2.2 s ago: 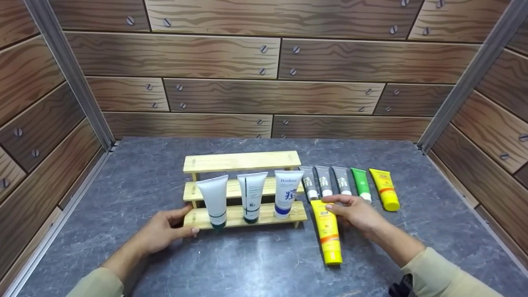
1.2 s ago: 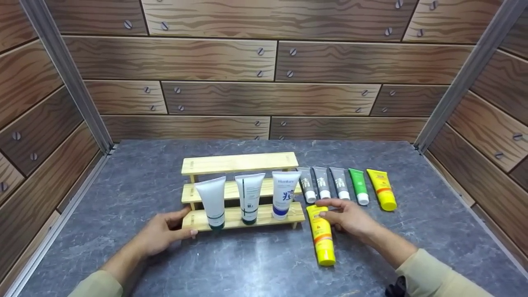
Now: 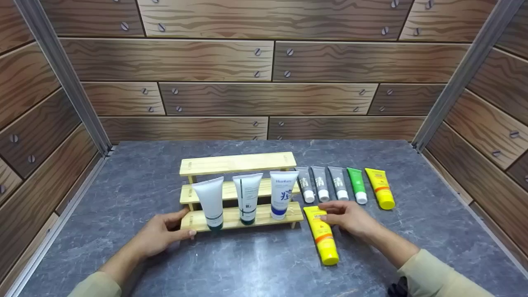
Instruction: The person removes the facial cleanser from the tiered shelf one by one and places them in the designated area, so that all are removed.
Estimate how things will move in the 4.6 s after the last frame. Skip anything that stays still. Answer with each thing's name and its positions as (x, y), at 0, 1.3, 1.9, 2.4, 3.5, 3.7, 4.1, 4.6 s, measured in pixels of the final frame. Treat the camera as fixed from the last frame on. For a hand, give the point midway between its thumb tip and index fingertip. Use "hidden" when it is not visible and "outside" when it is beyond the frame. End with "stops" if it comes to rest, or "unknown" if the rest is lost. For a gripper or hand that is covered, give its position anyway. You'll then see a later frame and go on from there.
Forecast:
right hand: (324, 214) (330, 207) (322, 190) (307, 189) (287, 204) (286, 203) (287, 199) (292, 202)

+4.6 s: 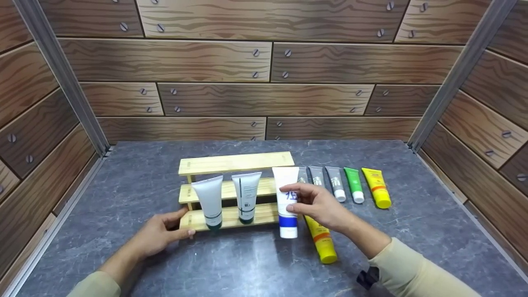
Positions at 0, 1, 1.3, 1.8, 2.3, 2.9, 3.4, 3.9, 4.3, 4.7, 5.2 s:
white tube with blue band: (287, 201) (332, 199) (343, 205) (349, 221) (349, 229) (348, 233) stops
right hand: (290, 201) (334, 195) (344, 200) (348, 214) (347, 222) (346, 225) (345, 224) (345, 223) (346, 223) stops

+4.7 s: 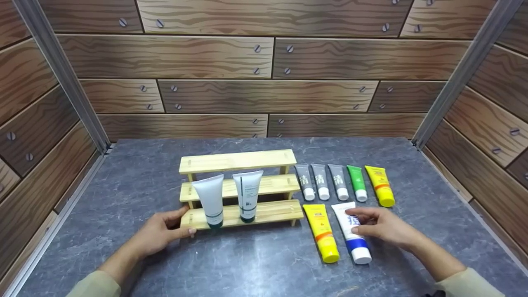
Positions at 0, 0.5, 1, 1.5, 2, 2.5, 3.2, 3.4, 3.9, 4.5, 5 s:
white green-capped tube with crossed lines and text: (248, 196) (248, 196) (248, 196) (248, 196) (248, 196) (248, 196) (248, 195) (248, 195) (252, 202) (277, 201) (309, 197)
right hand: (353, 223) (353, 223) (353, 223) (356, 208) (314, 192) (274, 200) (254, 209) (251, 210) (255, 207) (280, 194) (314, 187)

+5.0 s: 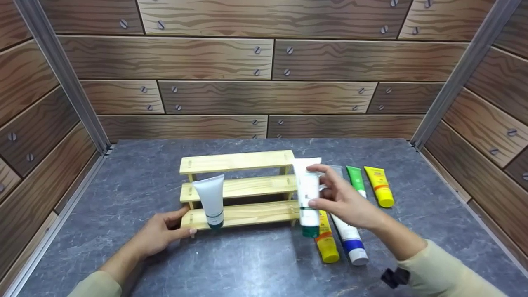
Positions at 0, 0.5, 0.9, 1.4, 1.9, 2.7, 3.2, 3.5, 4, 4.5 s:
white green-capped tube with crossed lines and text: (309, 197) (345, 190) (363, 196) (371, 209) (375, 224) (375, 232) stops
right hand: (313, 187) (348, 181) (364, 186) (370, 199) (372, 213) (373, 221) (370, 221) (372, 222) (375, 222) (379, 222)

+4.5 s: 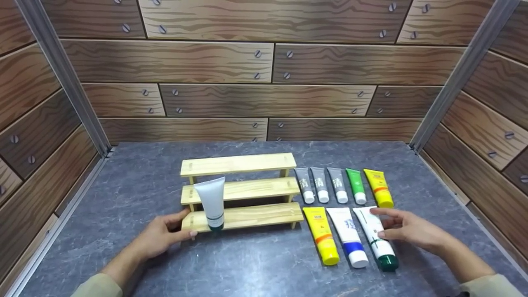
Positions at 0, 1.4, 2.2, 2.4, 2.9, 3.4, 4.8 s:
plain white green-capped tube: (212, 204) (212, 204) (212, 204) (212, 204) (213, 203) (215, 202) (300, 191)
right hand: (378, 224) (348, 192) (259, 198) (246, 204) (222, 218) (218, 215) (300, 184)

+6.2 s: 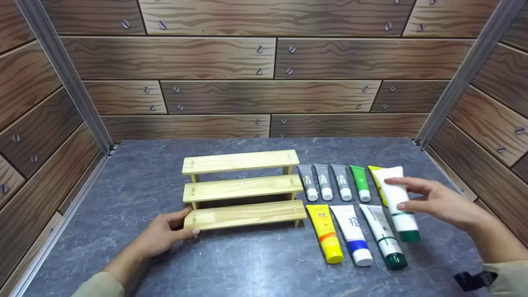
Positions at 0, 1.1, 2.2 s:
plain white green-capped tube: (398, 204) (413, 235) (411, 237)
right hand: (395, 195) (405, 224) (406, 224)

